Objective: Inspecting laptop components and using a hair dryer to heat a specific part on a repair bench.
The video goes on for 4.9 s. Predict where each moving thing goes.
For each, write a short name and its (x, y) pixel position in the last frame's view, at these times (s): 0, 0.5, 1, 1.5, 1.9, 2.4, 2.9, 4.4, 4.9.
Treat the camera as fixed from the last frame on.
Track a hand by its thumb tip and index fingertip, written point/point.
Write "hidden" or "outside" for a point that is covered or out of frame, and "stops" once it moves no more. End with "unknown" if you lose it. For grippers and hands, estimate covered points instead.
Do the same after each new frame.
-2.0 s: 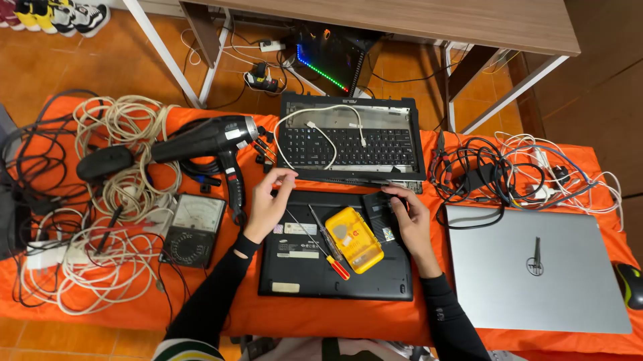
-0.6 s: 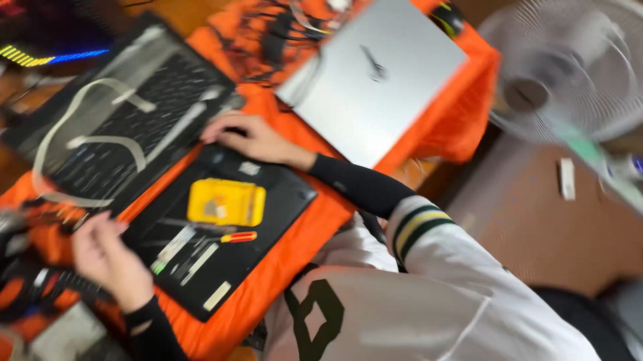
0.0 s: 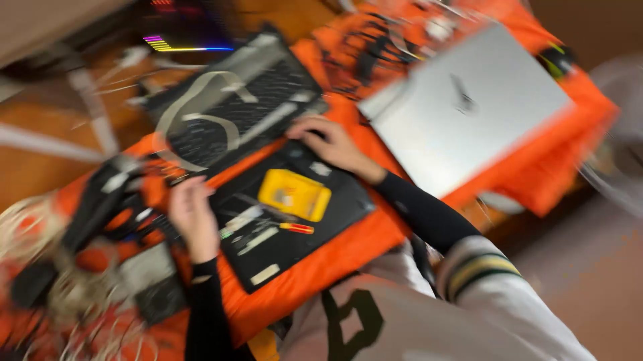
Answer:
yellow plastic case: (294, 195) (294, 195) (294, 195) (294, 195) (294, 195) (294, 195) (294, 195) (285, 206) (286, 208)
left hand: (199, 185)/(201, 179) (192, 188)/(198, 183) (188, 185)/(194, 181) (248, 210)/(236, 191) (273, 224)/(255, 192) (269, 226)/(259, 193) (253, 219)/(239, 187) (254, 218)/(252, 197) (258, 215)/(255, 193)
right hand: (304, 136)/(295, 136) (302, 137)/(293, 138) (299, 143)/(290, 143) (302, 142)/(292, 139) (295, 154)/(282, 147) (294, 160)/(283, 150) (291, 176)/(275, 151) (308, 238)/(262, 203) (306, 238)/(264, 205)

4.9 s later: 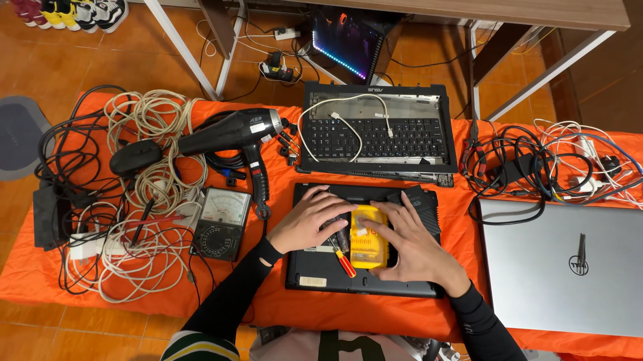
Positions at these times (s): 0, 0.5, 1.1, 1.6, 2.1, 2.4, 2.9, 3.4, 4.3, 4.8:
yellow plastic case: (369, 236) (367, 230) (359, 220) (349, 211) (342, 208) (342, 203) (344, 199) (348, 203) (359, 208) (360, 209)
left hand: (345, 226)/(355, 207) (342, 222)/(350, 197) (338, 217)/(341, 185) (331, 191)/(360, 194) (319, 192)/(346, 184) (315, 191)/(343, 182) (319, 189)/(349, 180) (326, 196)/(346, 179) (353, 228)/(351, 180) (351, 231)/(353, 181)
right hand: (374, 273)/(362, 222) (369, 265)/(363, 214) (358, 256)/(354, 204) (350, 257)/(353, 197) (346, 253)/(361, 197) (352, 243)/(367, 201) (358, 234)/(368, 202) (359, 243)/(370, 203) (362, 239)/(374, 197) (364, 238)/(376, 199)

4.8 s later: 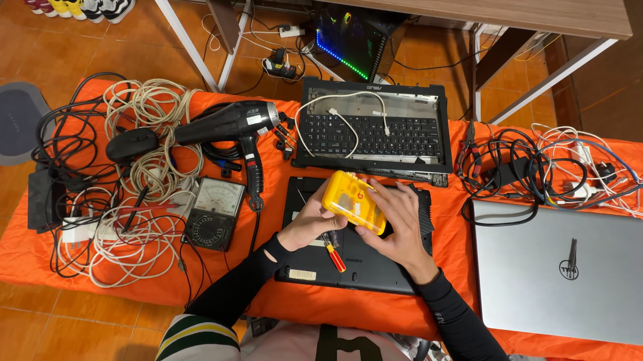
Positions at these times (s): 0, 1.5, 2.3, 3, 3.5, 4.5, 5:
left hand: (344, 222)/(348, 174) (353, 230)/(350, 176) (351, 227)/(348, 173) (349, 226)/(348, 173) (338, 207)/(347, 173) (341, 216)/(341, 170) (343, 223)/(345, 174)
right hand: (357, 230)/(370, 190) (358, 229)/(371, 195) (356, 227)/(370, 194) (356, 227)/(370, 193) (359, 224)/(392, 189) (363, 233)/(383, 197) (361, 234)/(381, 197)

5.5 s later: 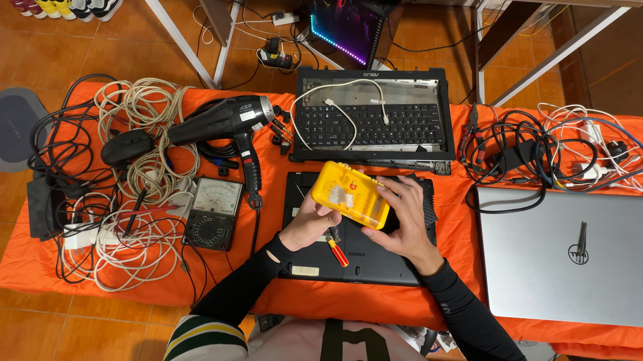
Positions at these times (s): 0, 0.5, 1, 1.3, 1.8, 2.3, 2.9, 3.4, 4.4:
left hand: (339, 215)/(344, 172) (341, 217)/(343, 172) (339, 216)/(340, 175) (339, 215)/(340, 175) (340, 215)/(345, 171) (343, 211)/(342, 171) (355, 220)/(346, 172) (358, 224)/(351, 175) (350, 220)/(347, 174)

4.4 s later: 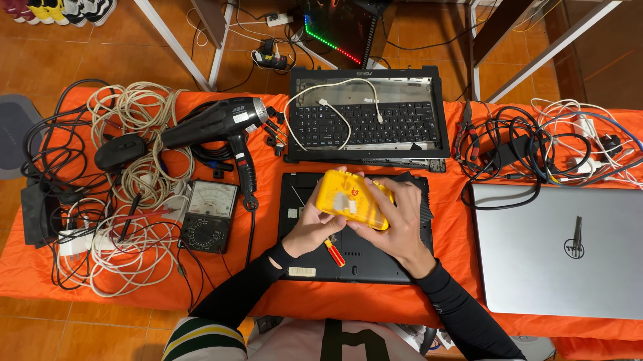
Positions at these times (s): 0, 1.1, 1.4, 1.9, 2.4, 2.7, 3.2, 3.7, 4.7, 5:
left hand: (346, 221)/(343, 174) (342, 213)/(336, 163) (341, 215)/(336, 164) (348, 226)/(341, 175) (355, 226)/(342, 176) (351, 229)/(341, 176) (346, 226)/(338, 172) stops
right hand: (350, 221)/(368, 183) (352, 223)/(370, 179) (352, 223)/(369, 180) (351, 224)/(369, 180) (355, 225)/(363, 187) (353, 227)/(366, 186) (354, 224)/(386, 178) stops

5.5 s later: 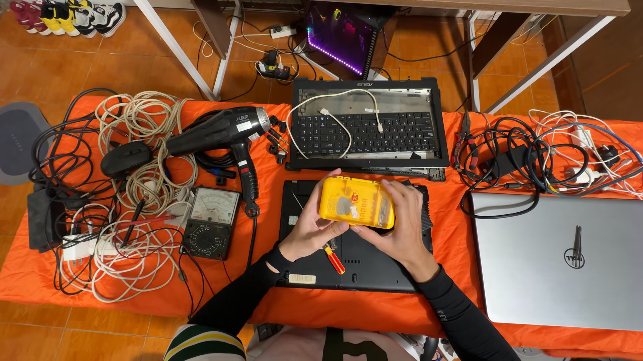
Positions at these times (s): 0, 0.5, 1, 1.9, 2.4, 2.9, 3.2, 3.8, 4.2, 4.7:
left hand: (346, 225)/(338, 172) (346, 226)/(339, 174) (354, 236)/(345, 181) (350, 237)/(345, 184) (348, 231)/(344, 181) (352, 232)/(339, 177) (352, 231)/(345, 184) (351, 231)/(345, 183) stops
right hand: (354, 227)/(386, 182) (354, 226)/(383, 183) (350, 235)/(370, 191) (351, 235)/(369, 190) (353, 234)/(372, 185) (355, 233)/(367, 190) stops

